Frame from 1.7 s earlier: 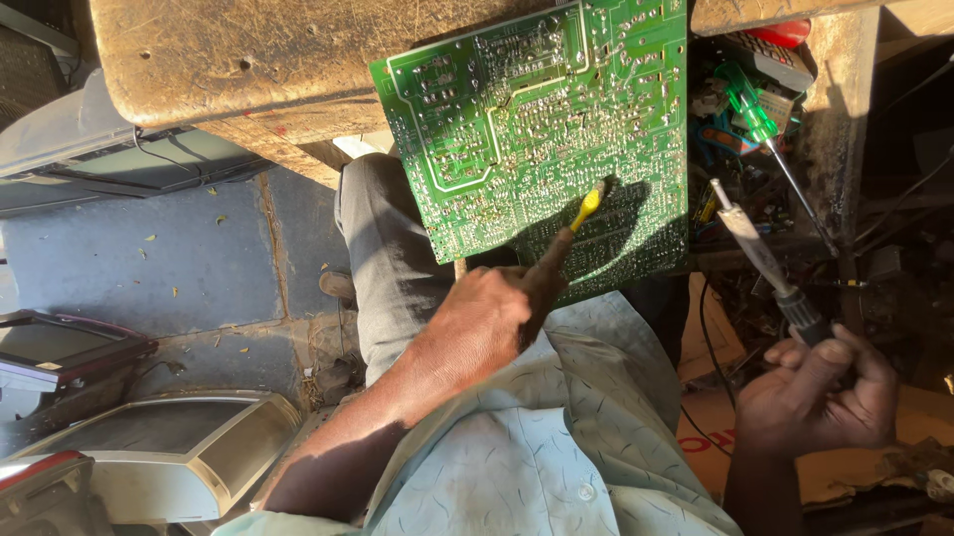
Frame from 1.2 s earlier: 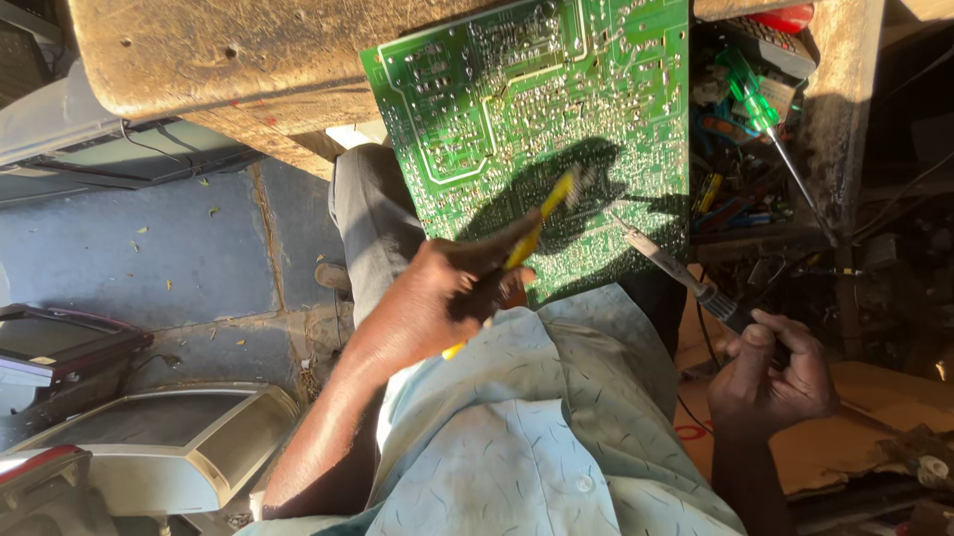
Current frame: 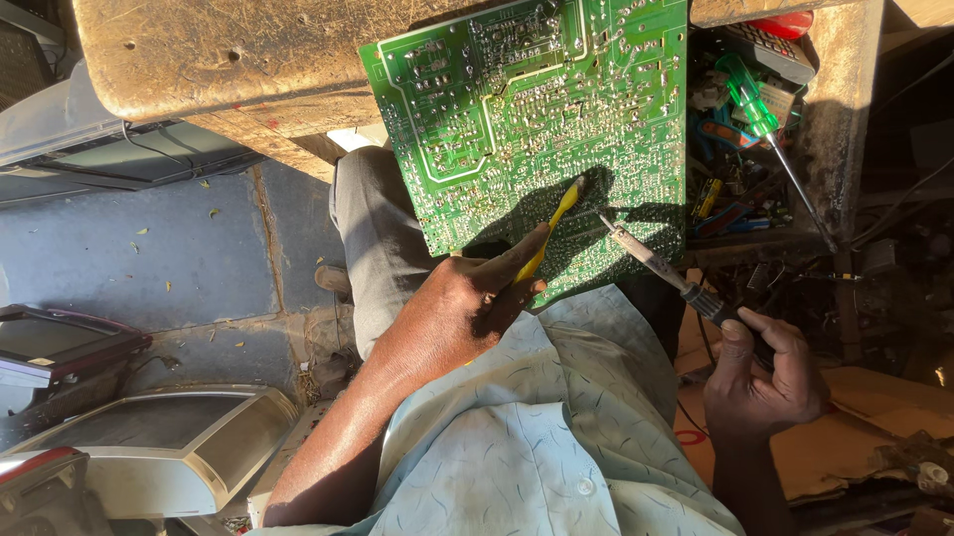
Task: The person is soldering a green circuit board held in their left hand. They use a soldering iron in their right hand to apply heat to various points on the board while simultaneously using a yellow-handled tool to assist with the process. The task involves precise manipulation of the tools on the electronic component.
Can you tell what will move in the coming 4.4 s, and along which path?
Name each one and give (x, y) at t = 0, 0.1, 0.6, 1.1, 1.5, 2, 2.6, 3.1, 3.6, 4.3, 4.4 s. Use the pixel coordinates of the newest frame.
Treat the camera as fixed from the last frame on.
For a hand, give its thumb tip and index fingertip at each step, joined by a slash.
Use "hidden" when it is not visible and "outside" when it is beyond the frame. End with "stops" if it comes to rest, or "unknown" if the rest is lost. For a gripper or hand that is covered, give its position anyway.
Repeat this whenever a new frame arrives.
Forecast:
yellow toothbrush: (537, 258) (543, 252) (567, 250) (578, 304) (550, 331) (519, 244) (528, 248) (569, 253) (567, 269) (517, 247) (519, 248)
soldering iron: (690, 290) (691, 289) (690, 290) (806, 295) (734, 287) (691, 298) (684, 295) (683, 295) (799, 288) (692, 299) (690, 298)
left hand: (532, 294)/(546, 221) (543, 294)/(551, 222) (527, 311)/(563, 229) (561, 338)/(593, 287) (555, 340)/(575, 320) (524, 275)/(532, 201) (529, 287)/(538, 209) (525, 314)/(565, 241) (513, 319)/(573, 244) (520, 278)/(530, 204) (523, 281)/(531, 210)
right hand: (734, 316)/(745, 317) (737, 314)/(743, 314) (734, 315)/(740, 315) (843, 342)/(826, 336) (787, 331)/(776, 329) (747, 326)/(740, 324) (723, 324)/(732, 323) (723, 323)/(732, 323) (847, 341)/(830, 334) (746, 329)/(740, 325) (743, 328)/(738, 324)

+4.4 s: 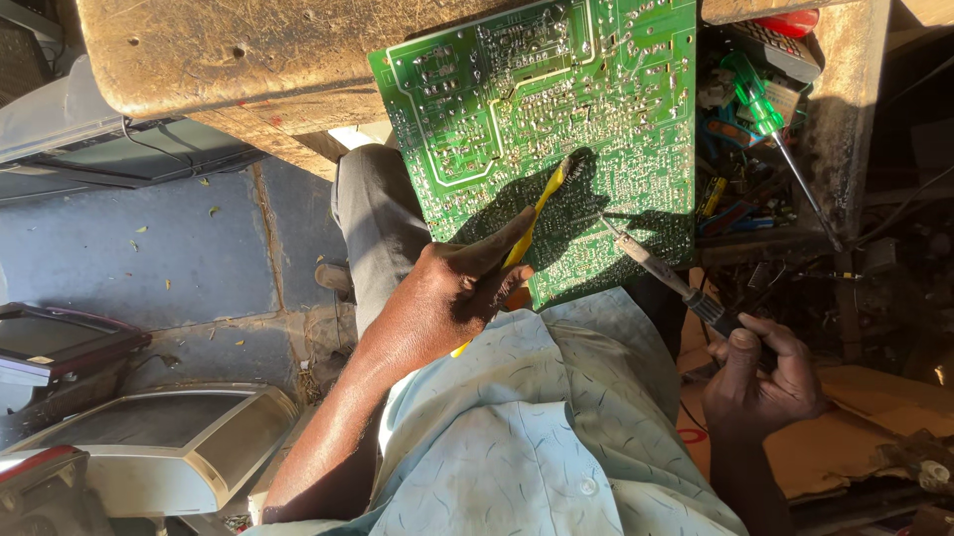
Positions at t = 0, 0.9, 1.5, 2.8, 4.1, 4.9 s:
yellow toothbrush: (522, 246) (559, 253) (563, 258) (531, 251) (569, 248) (562, 237)
soldering iron: (692, 296) (696, 290) (797, 295) (694, 294) (700, 287) (765, 288)
left hand: (525, 278)/(534, 207) (551, 306)/(562, 229) (506, 322)/(555, 242) (531, 285)/(545, 210) (535, 300)/(571, 227) (530, 296)/(562, 218)
right hand: (744, 326)/(739, 322) (738, 311)/(742, 310) (841, 342)/(820, 338) (744, 322)/(740, 320) (743, 307)/(750, 308) (819, 327)/(799, 326)

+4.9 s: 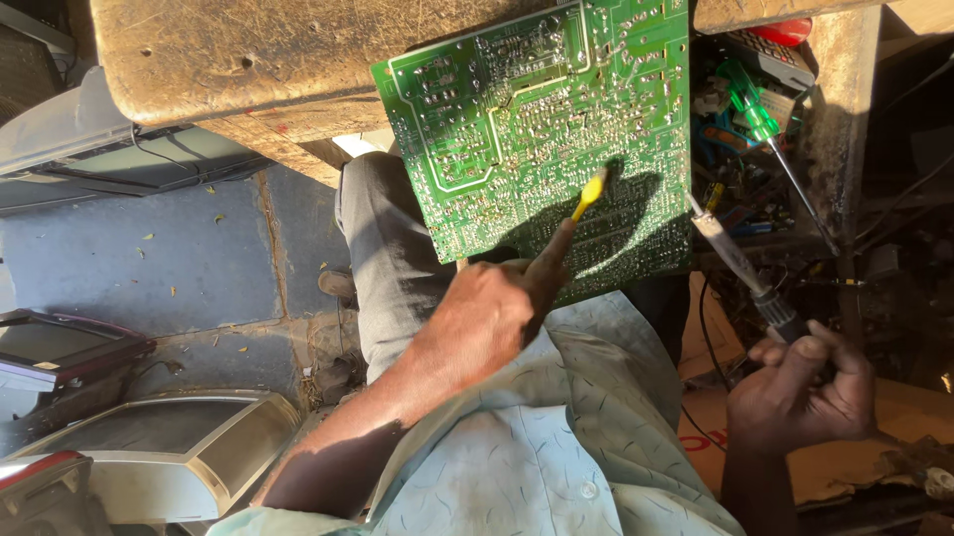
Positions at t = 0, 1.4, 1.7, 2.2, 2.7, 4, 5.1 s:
yellow toothbrush: (559, 243) (537, 261) (552, 263) (570, 265) (564, 251) (545, 259) (563, 338)
soldering iron: (762, 292) (694, 297) (697, 294) (694, 293) (761, 298) (696, 293) (755, 281)
left hand: (528, 301)/(559, 223) (541, 297)/(548, 224) (554, 305)/(561, 229) (534, 319)/(574, 246) (535, 321)/(562, 233) (545, 300)/(553, 227) (550, 350)/(593, 316)
right hand: (816, 330)/(796, 330) (741, 318)/(748, 320) (744, 315)/(748, 314) (742, 317)/(740, 318) (815, 335)/(801, 332) (741, 315)/(745, 314) (813, 324)/(799, 319)

